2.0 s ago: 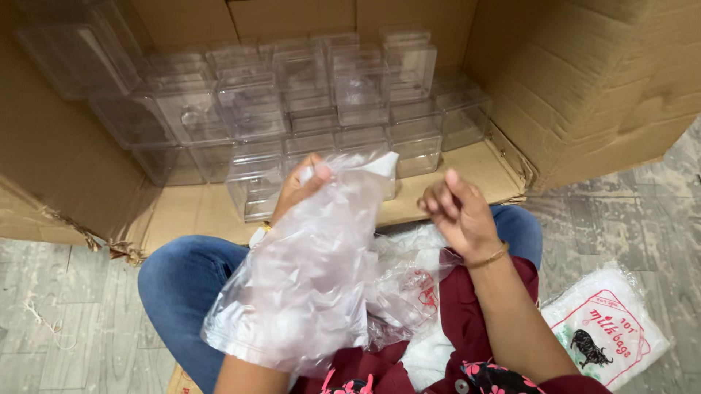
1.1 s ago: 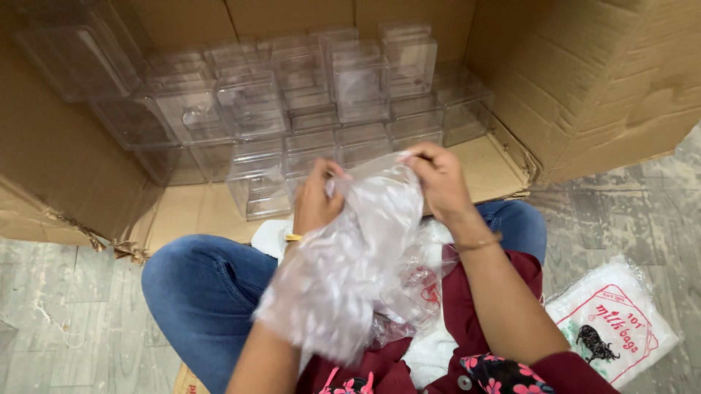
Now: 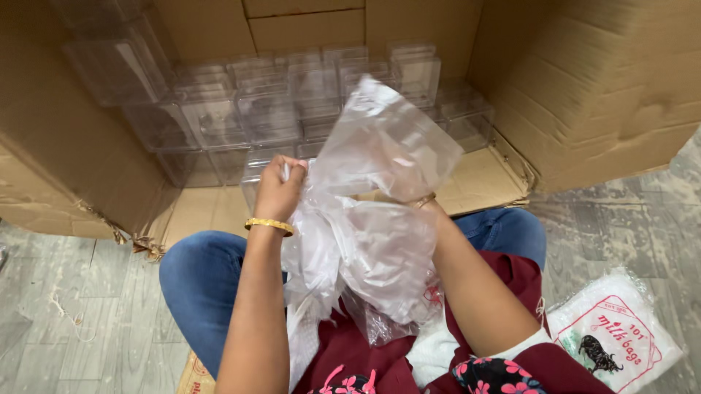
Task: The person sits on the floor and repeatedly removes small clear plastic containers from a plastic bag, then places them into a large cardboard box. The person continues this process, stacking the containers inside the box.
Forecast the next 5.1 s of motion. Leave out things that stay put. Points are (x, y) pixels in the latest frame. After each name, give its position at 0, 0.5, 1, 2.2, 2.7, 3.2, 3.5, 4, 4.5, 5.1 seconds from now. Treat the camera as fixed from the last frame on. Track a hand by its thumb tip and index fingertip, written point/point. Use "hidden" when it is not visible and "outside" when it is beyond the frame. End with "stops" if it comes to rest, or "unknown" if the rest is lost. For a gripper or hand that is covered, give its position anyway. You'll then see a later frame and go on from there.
bunch of clear plastic bags: (340, 246) (341, 260) (370, 265) (354, 261) (333, 265) (344, 256) (342, 259) (363, 247) (370, 264) (373, 244)
clear plastic container: (334, 181) (352, 214) (631, 264) hidden hidden hidden hidden hidden hidden hidden
clear plastic container: (372, 157) (372, 157) (372, 157) (372, 157) (372, 157) (372, 157) (372, 157) (383, 164) (435, 228) hidden
left hand: (301, 168)/(299, 173) (341, 155)/(337, 155) (373, 199)/(378, 166) (343, 189)/(353, 199) (310, 195)/(316, 205) (309, 196)/(303, 194) (309, 193)/(307, 174) (351, 157)/(351, 153) (411, 179)/(412, 173) (403, 166)/(406, 155)
right hand: (368, 159)/(359, 154) (359, 205)/(341, 212) (659, 276)/(644, 267) (396, 180)/(387, 185) (351, 184)/(340, 172) (366, 178)/(360, 174) (373, 190)/(359, 167) (413, 150)/(411, 148) (466, 233)/(436, 220) (697, 187)/(697, 176)

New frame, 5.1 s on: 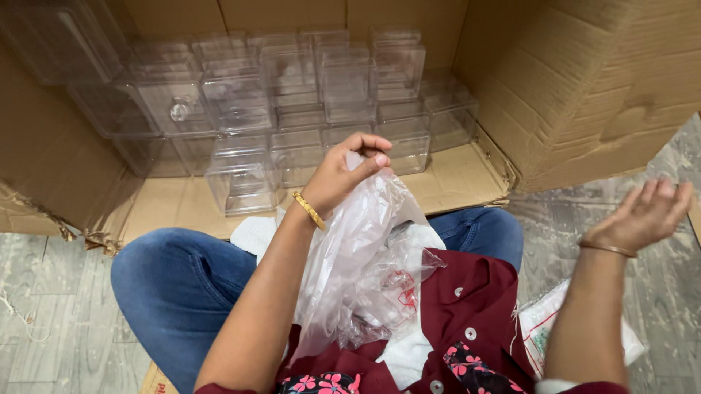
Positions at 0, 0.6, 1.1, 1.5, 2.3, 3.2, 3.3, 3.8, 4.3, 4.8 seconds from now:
bunch of clear plastic bags: (350, 241) (343, 248) (348, 249) (343, 241) (395, 247) (349, 229) (342, 234) (342, 240) (360, 239) (362, 244)
clear plastic container: (348, 142) (348, 142) (348, 142) (348, 142) (348, 142) (348, 142) (348, 142) (362, 161) (557, 221) hidden
left hand: (383, 160)/(387, 149) (380, 178)/(387, 161) (381, 160)/(388, 167) (363, 152)/(373, 167) (375, 150)/(372, 159) (350, 123)/(355, 127) (340, 123)/(346, 128) (337, 131)/(332, 129) (380, 134)/(381, 139) (368, 138)/(380, 141)
right hand: (669, 188)/(670, 178) (412, 186)/(410, 179) (405, 184)/(399, 178) (465, 167)/(456, 196) (485, 154)/(476, 158) (415, 129)/(407, 126) (404, 130)/(396, 127) (392, 142)/(387, 140) (568, 219)/(554, 196) (663, 189)/(674, 181)

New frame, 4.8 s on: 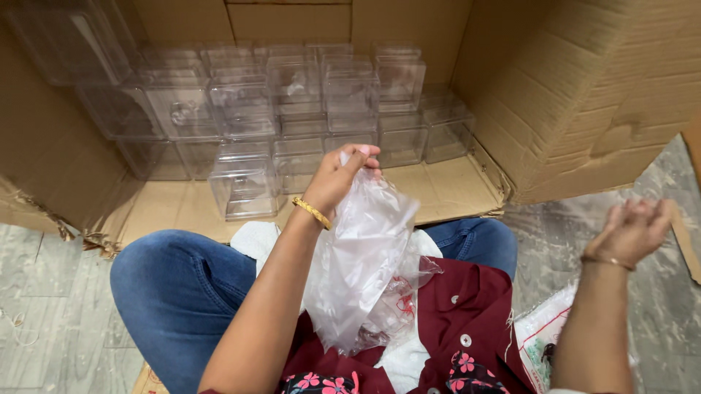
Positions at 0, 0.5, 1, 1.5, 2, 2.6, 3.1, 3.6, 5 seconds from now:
bunch of clear plastic bags: (359, 252) (361, 262) (350, 262) (356, 251) (328, 252) (278, 246) (289, 246) (301, 265) (330, 263)
clear plastic container: (350, 148) (350, 148) (350, 148) (350, 148) (345, 169) (592, 236) hidden hidden hidden
clear plastic container: (244, 184) (244, 184) (244, 184) (244, 184) (244, 184) (245, 174) (300, 180) (318, 179) (318, 179)
left hand: (368, 147)/(379, 151) (375, 186)/(381, 172) (346, 184)/(338, 187) (337, 174)/(338, 162) (305, 157)/(302, 155) (253, 185)/(215, 135) (285, 188)/(287, 141) (301, 189)/(279, 144) (320, 177)/(326, 176)
right hand: (649, 205)/(659, 198) (413, 186)/(407, 180) (425, 166)/(422, 165) (402, 176)/(397, 153) (355, 156)/(350, 152) (635, 268)/(622, 241) (660, 203)/(670, 194) (379, 162)/(374, 138) (348, 182)/(349, 179)

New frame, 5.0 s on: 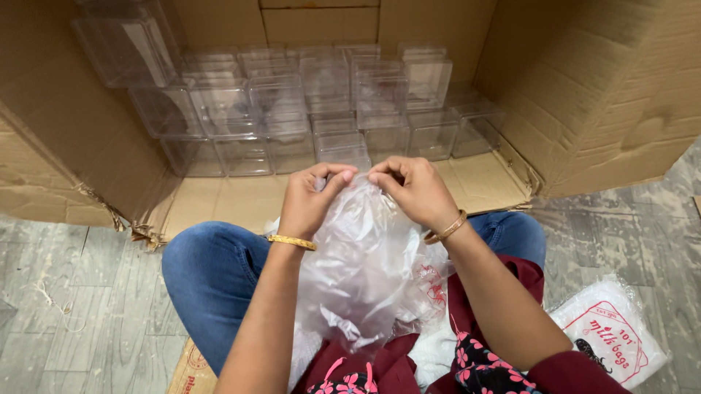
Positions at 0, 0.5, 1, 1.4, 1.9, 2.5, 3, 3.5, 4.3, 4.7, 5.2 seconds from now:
bunch of clear plastic bags: (356, 257) (359, 276) (369, 266) (362, 265) (358, 246) (370, 251) (362, 256) (361, 257) (365, 241) (359, 254) (332, 243)
clear plastic container: (345, 170) (345, 170) (345, 170) (359, 182) (574, 226) hidden hidden hidden hidden hidden hidden
clear plastic container: (340, 150) (340, 150) (340, 150) (340, 150) (340, 150) (340, 150) (340, 150) (340, 150) (340, 150) (355, 156) (624, 233)
clear plastic container: (335, 129) (335, 129) (335, 129) (335, 129) (335, 129) (335, 129) (335, 129) (335, 129) (335, 129) (335, 129) (338, 159)
left hand: (347, 174)/(352, 173) (329, 210)/(318, 220) (324, 186)/(325, 181) (327, 153)/(324, 154) (351, 155)/(355, 152) (349, 144)/(370, 150) (365, 181)/(363, 175) (329, 181)/(335, 189) (321, 149)/(324, 148) (328, 139)/(325, 139) (318, 161)/(308, 146)
right hand: (374, 179)/(374, 176) (424, 194)/(418, 203) (390, 177)/(387, 170) (381, 158)/(375, 157) (626, 254)/(606, 225) (590, 167)/(588, 161) (397, 185)/(391, 182) (398, 185)/(393, 200) (388, 140)/(383, 142) (386, 130)/(365, 148) (671, 263)/(660, 231)

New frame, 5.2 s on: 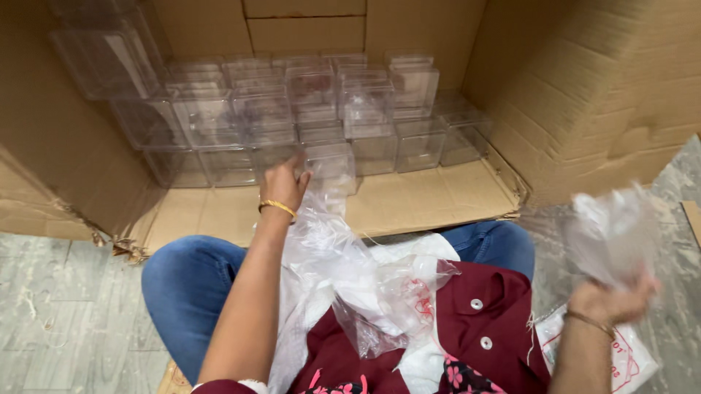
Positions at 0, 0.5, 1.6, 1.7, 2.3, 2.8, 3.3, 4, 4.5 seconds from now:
bunch of clear plastic bags: (323, 252) (330, 254) (348, 258) (333, 257) (356, 247) (358, 252) (355, 255) (363, 244) (367, 246)
clear plastic container: (329, 167) (336, 183) (384, 191) (358, 179) (389, 176) (388, 179) (388, 187) (380, 169) (377, 162)
left hand: (308, 169)/(299, 153) (309, 174)/(308, 168) (367, 177)/(370, 162) (349, 162)/(357, 158) (359, 148)/(384, 158) (366, 155)/(388, 161) (369, 161)/(379, 169) (353, 168)/(369, 165) (367, 187)/(373, 178)
right hand: (661, 269)/(650, 237) (653, 200)/(681, 186) (397, 203)/(404, 163) (415, 221)/(425, 164) (392, 216)/(419, 125) (392, 224)/(413, 139) (385, 230)/(412, 147) (392, 158)/(403, 141) (385, 205)/(379, 199)

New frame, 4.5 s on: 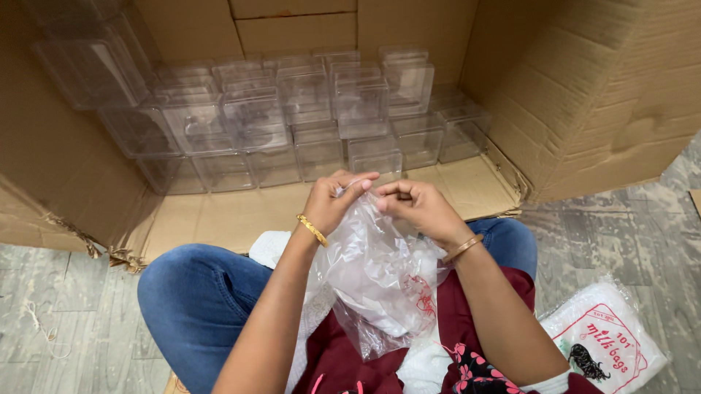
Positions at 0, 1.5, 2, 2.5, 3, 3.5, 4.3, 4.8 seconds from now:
bunch of clear plastic bags: (367, 246) (362, 248) (352, 259) (356, 252) (362, 235) (365, 232) (369, 218) (370, 238)
clear plastic container: (375, 161) (380, 183) (385, 205) (506, 234) hidden hidden hidden hidden
clear plastic container: (361, 109) (361, 109) (361, 109) (361, 109) (361, 109) (361, 109) (363, 116) (377, 160)
left hand: (366, 186)/(371, 177) (349, 166)/(354, 164) (357, 171)/(365, 170) (405, 174)/(404, 170) (368, 157)/(389, 160) (366, 181)/(372, 168) (327, 104)/(317, 89) (343, 137)/(343, 134)
right hand: (384, 204)/(378, 198) (406, 157)/(399, 157) (410, 165)/(381, 179) (523, 215)/(505, 201) (685, 188)/(677, 177) (398, 200)/(393, 198) (398, 95)/(390, 83) (397, 130)/(397, 126)

